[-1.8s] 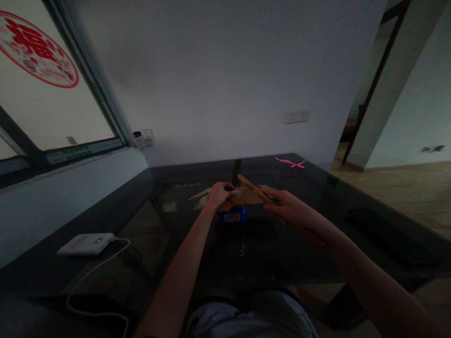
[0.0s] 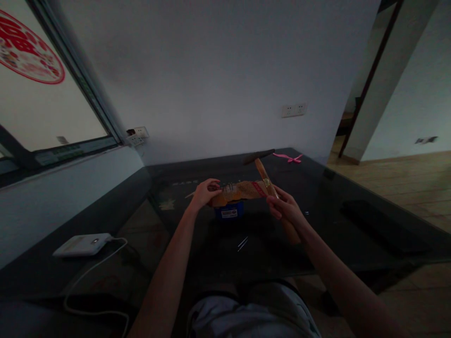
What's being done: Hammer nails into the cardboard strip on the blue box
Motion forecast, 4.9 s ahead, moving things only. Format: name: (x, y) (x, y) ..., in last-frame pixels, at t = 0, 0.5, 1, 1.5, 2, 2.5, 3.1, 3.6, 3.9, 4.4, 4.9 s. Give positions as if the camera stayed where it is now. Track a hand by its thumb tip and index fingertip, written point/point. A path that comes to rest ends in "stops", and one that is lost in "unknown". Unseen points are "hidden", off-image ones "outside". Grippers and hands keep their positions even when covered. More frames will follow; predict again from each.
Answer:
left hand: (221, 191)/(220, 183) (219, 194)/(218, 183) (221, 189)/(220, 181) (223, 188)/(222, 188) (223, 189)/(222, 188) (222, 188)/(222, 187) (226, 187)/(225, 187) (226, 188)/(226, 188) (227, 189)/(226, 186) (244, 224)/(244, 224) (242, 246)/(240, 242)

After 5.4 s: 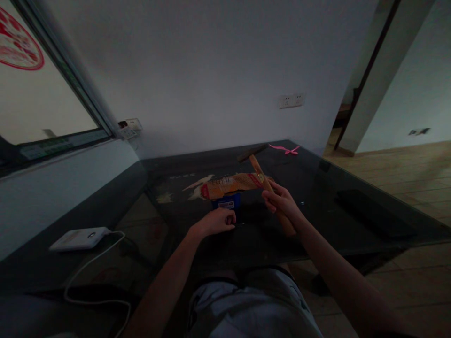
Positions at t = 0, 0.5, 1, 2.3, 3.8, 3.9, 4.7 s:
wooden-handled hammer: (265, 182) (265, 182) (266, 183) (266, 182) (264, 173) (263, 170) (257, 177)
small steel nail: (235, 226) (234, 223) hidden (232, 189) (230, 178) stops
left hand: (233, 228)/(233, 225) (231, 223)/(231, 223) (233, 211)/(235, 209) (234, 191)/(233, 189) (230, 177)/(230, 177) stops
right hand: (263, 192)/(259, 179) (263, 192)/(260, 178) (264, 192)/(260, 178) (264, 191)/(260, 179) (261, 184)/(256, 171) (261, 182)/(254, 168) (259, 189)/(249, 176)

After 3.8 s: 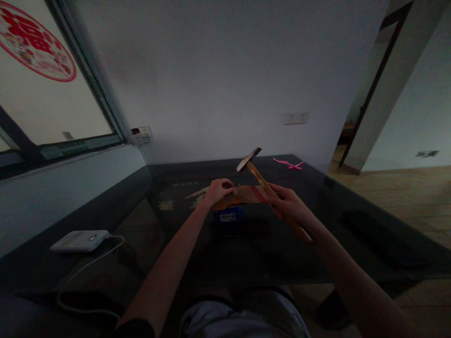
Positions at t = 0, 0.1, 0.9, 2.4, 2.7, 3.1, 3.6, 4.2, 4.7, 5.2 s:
wooden-handled hammer: (267, 188) (266, 185) (260, 192) (260, 200) (261, 196) (265, 196) (271, 196) stops
small steel nail: hidden hidden hidden hidden hidden hidden hidden (234, 235) (241, 234) (237, 206)
left hand: (233, 189)/(233, 189) (233, 189)/(233, 189) (234, 190)/(233, 189) (234, 189)/(233, 189) (234, 189)/(233, 189) (232, 188)/(231, 180) (235, 231)/(235, 232) (232, 237)/(232, 236) (239, 233)/(240, 232) (239, 231)/(238, 229)
right hand: (264, 198)/(259, 185) (264, 197)/(258, 183) (262, 204)/(253, 190) (262, 212)/(251, 196) (263, 210)/(254, 190) (265, 206)/(261, 191) (269, 205)/(266, 192) stops

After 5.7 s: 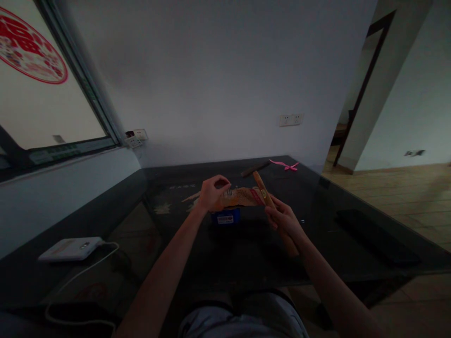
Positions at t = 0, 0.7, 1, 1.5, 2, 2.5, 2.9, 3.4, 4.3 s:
small steel nail: (230, 184) (234, 191) stops
right hand: (266, 208)/(263, 194) (263, 210)/(260, 196) (264, 210)/(260, 196) (263, 211)/(260, 197) (263, 211)/(260, 198) (264, 200)/(256, 186) (263, 204)/(253, 191) (261, 203)/(252, 191) (263, 209)/(252, 195)

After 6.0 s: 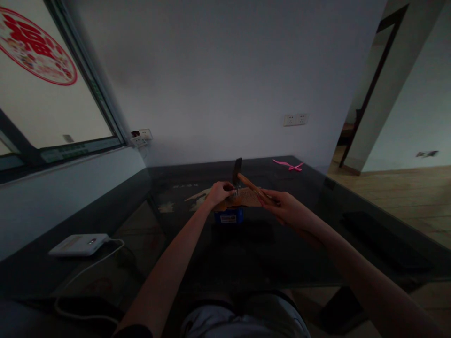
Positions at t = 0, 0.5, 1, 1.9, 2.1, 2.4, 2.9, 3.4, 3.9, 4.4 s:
wooden-handled hammer: (263, 194) (262, 195) (262, 198) (259, 198) (260, 194) (258, 199) (258, 198) (275, 197) (289, 196) (265, 193)
left hand: (235, 191)/(235, 190) (235, 192)/(235, 191) (235, 192)/(234, 191) (234, 193)/(234, 190) (233, 192)/(233, 190) (232, 192)/(231, 191) (233, 191)/(231, 191) (220, 187)/(220, 181) (209, 194)/(210, 191) (220, 194)/(221, 193)
right hand: (264, 207)/(253, 192) (264, 208)/(253, 193) (264, 209)/(253, 192) (260, 209)/(249, 193) (260, 206)/(251, 191) (258, 209)/(246, 194) (258, 208)/(246, 194) (275, 205)/(270, 193) (289, 211)/(284, 194) (263, 200)/(257, 188)

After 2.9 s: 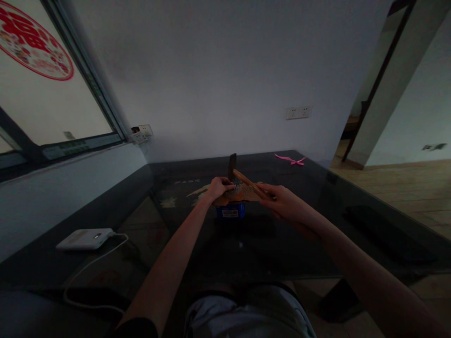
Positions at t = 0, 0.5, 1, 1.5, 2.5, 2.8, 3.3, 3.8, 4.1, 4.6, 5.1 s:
wooden-handled hammer: (260, 192) (277, 192) (292, 190) (268, 188) (286, 193) (322, 196) (291, 197) (262, 187) (259, 187) (260, 181) (261, 182)
left hand: (234, 186)/(233, 186) (221, 182)/(221, 176) (211, 189)/(212, 186) (222, 189)/(222, 189) (205, 190)/(202, 182) (208, 211)/(207, 207) (220, 191)/(218, 183) (229, 195)/(223, 182) stops
right hand: (260, 202)/(248, 189) (277, 200)/(272, 187) (292, 205)/(287, 188) (266, 195)/(260, 182) (289, 198)/(282, 189) (323, 205)/(314, 197) (291, 208)/(286, 193) (262, 195)/(253, 190) (260, 195)/(250, 191) (259, 191)/(252, 187) (260, 192)/(251, 186)

